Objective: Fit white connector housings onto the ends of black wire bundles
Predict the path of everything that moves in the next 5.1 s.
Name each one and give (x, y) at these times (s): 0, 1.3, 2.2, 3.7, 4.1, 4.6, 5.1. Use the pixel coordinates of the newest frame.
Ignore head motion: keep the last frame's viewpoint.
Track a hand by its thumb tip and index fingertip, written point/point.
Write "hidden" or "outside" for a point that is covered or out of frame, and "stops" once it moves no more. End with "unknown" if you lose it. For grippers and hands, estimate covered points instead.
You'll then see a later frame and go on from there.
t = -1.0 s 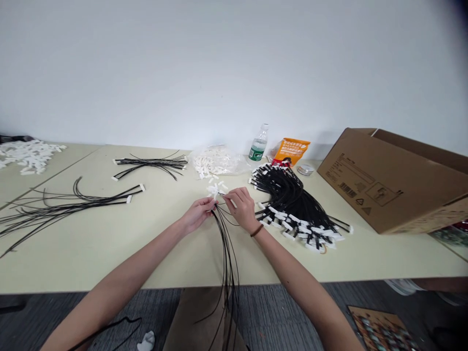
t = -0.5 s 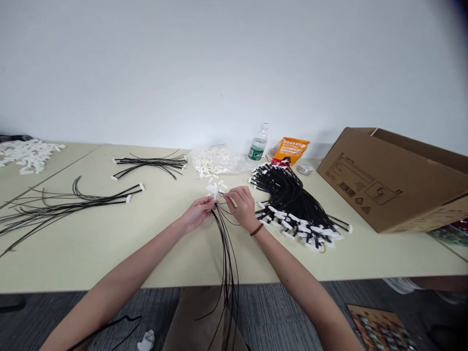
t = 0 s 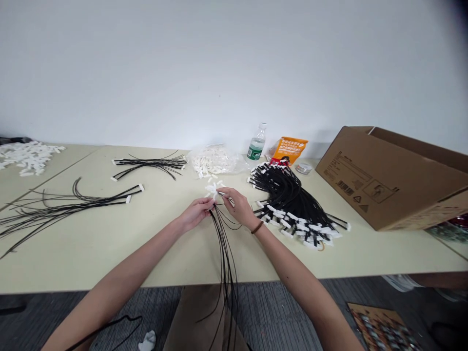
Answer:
left hand: (216, 201)/(218, 204) (214, 200)/(216, 203) (215, 201)/(217, 204) (210, 196)/(212, 196) (212, 197)/(214, 197) (208, 195)/(210, 196) (208, 195)/(210, 196)
right hand: (224, 200)/(219, 195) (226, 200)/(219, 198) (225, 200)/(220, 199) (218, 207)/(212, 205) (217, 207)/(213, 207) (233, 188)/(230, 187) (251, 179)/(250, 176)

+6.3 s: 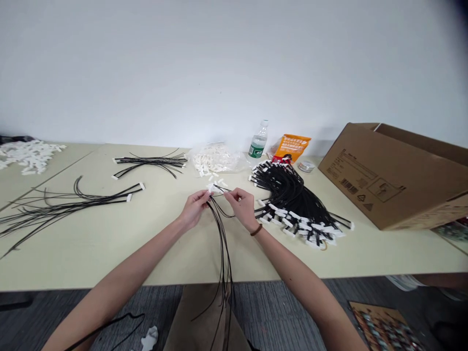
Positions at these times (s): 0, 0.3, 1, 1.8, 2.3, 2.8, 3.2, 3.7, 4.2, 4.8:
left hand: (212, 192)/(214, 194) (212, 193)/(214, 194) (217, 199)/(218, 202) (218, 200)/(219, 203) (219, 200)/(219, 204) (216, 198)/(217, 200) (209, 191)/(210, 192) (214, 196)/(216, 196) (207, 191)/(208, 191) (209, 191)/(210, 192)
right hand: (226, 192)/(230, 201) (225, 192)/(227, 199) (224, 197)/(227, 203) (223, 197)/(225, 203) (223, 196)/(224, 202) (224, 195)/(221, 193) (218, 205)/(212, 203) (219, 206)/(212, 205) (240, 182)/(238, 183) (231, 189)/(228, 191)

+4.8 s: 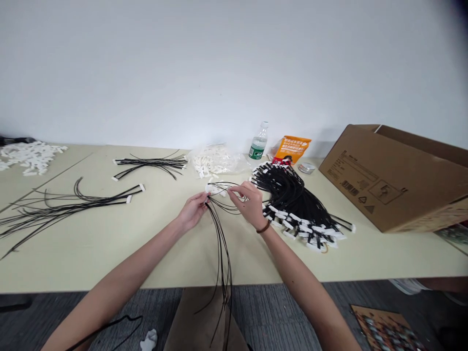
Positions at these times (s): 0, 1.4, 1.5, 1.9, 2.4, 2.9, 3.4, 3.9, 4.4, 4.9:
left hand: (209, 193)/(210, 194) (210, 194)/(212, 194) (210, 194)/(212, 194) (210, 193)/(212, 195) (216, 198)/(218, 200) (216, 200)/(219, 202) (218, 201)/(220, 203) (215, 199)/(217, 201) (210, 195)/(211, 196) (211, 195)/(212, 197)
right hand: (230, 191)/(228, 193) (230, 191)/(228, 192) (230, 191)/(228, 192) (230, 192)/(228, 193) (225, 196)/(224, 199) (224, 199)/(221, 199) (226, 197)/(229, 201) (224, 196)/(221, 194) (219, 202)/(212, 201) (262, 173)/(261, 169)

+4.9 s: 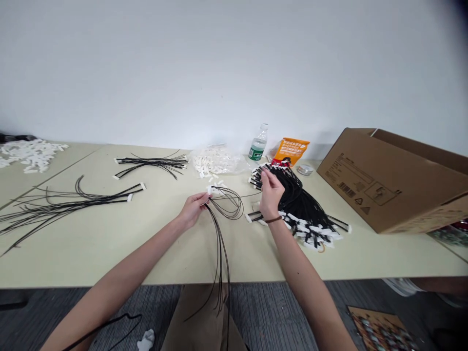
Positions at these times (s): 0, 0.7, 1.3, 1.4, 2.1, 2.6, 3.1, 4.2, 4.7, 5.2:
left hand: (212, 195)/(213, 197) (212, 195)/(214, 196) (213, 195)/(214, 196) (213, 195)/(214, 196) (213, 196)/(214, 197) (214, 197)/(216, 199) (217, 201)/(219, 205) (218, 203)/(220, 206) stops
right hand: (262, 174)/(261, 170) (228, 193)/(229, 200) (229, 192)/(234, 203) (229, 192)/(232, 203) (228, 193)/(229, 203) (228, 194)/(228, 202) (224, 199)/(224, 205) stops

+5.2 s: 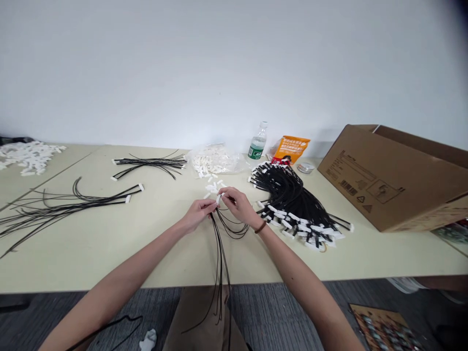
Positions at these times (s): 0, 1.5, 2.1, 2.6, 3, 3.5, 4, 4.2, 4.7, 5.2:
black wire bundle with white connectors: (218, 230) (216, 228) (213, 222) (211, 220) (211, 220) stops
left hand: (219, 204)/(221, 207) (211, 196)/(213, 198) (207, 192)/(207, 192) (206, 192)/(207, 193) (210, 194)/(211, 195) (211, 195)/(212, 196) (211, 195)/(211, 196) (211, 195)/(212, 196) (214, 199)/(216, 199) (214, 198)/(216, 200)
right hand: (223, 198)/(225, 204) (216, 209)/(209, 206) (227, 193)/(222, 193) unknown

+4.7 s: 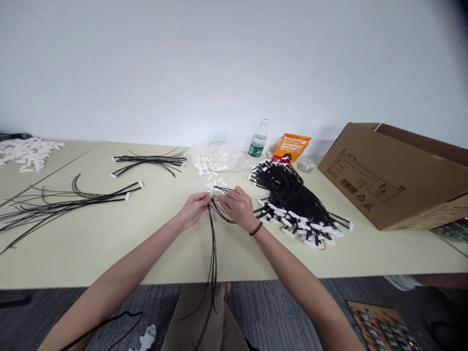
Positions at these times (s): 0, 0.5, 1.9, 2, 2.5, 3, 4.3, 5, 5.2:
right hand: (219, 200)/(217, 202) (220, 199)/(218, 203) (221, 199)/(218, 202) (221, 199)/(218, 202) (221, 198)/(217, 200) (212, 209)/(208, 209) (211, 211)/(208, 212) (255, 172)/(252, 170) (250, 176)/(248, 174)

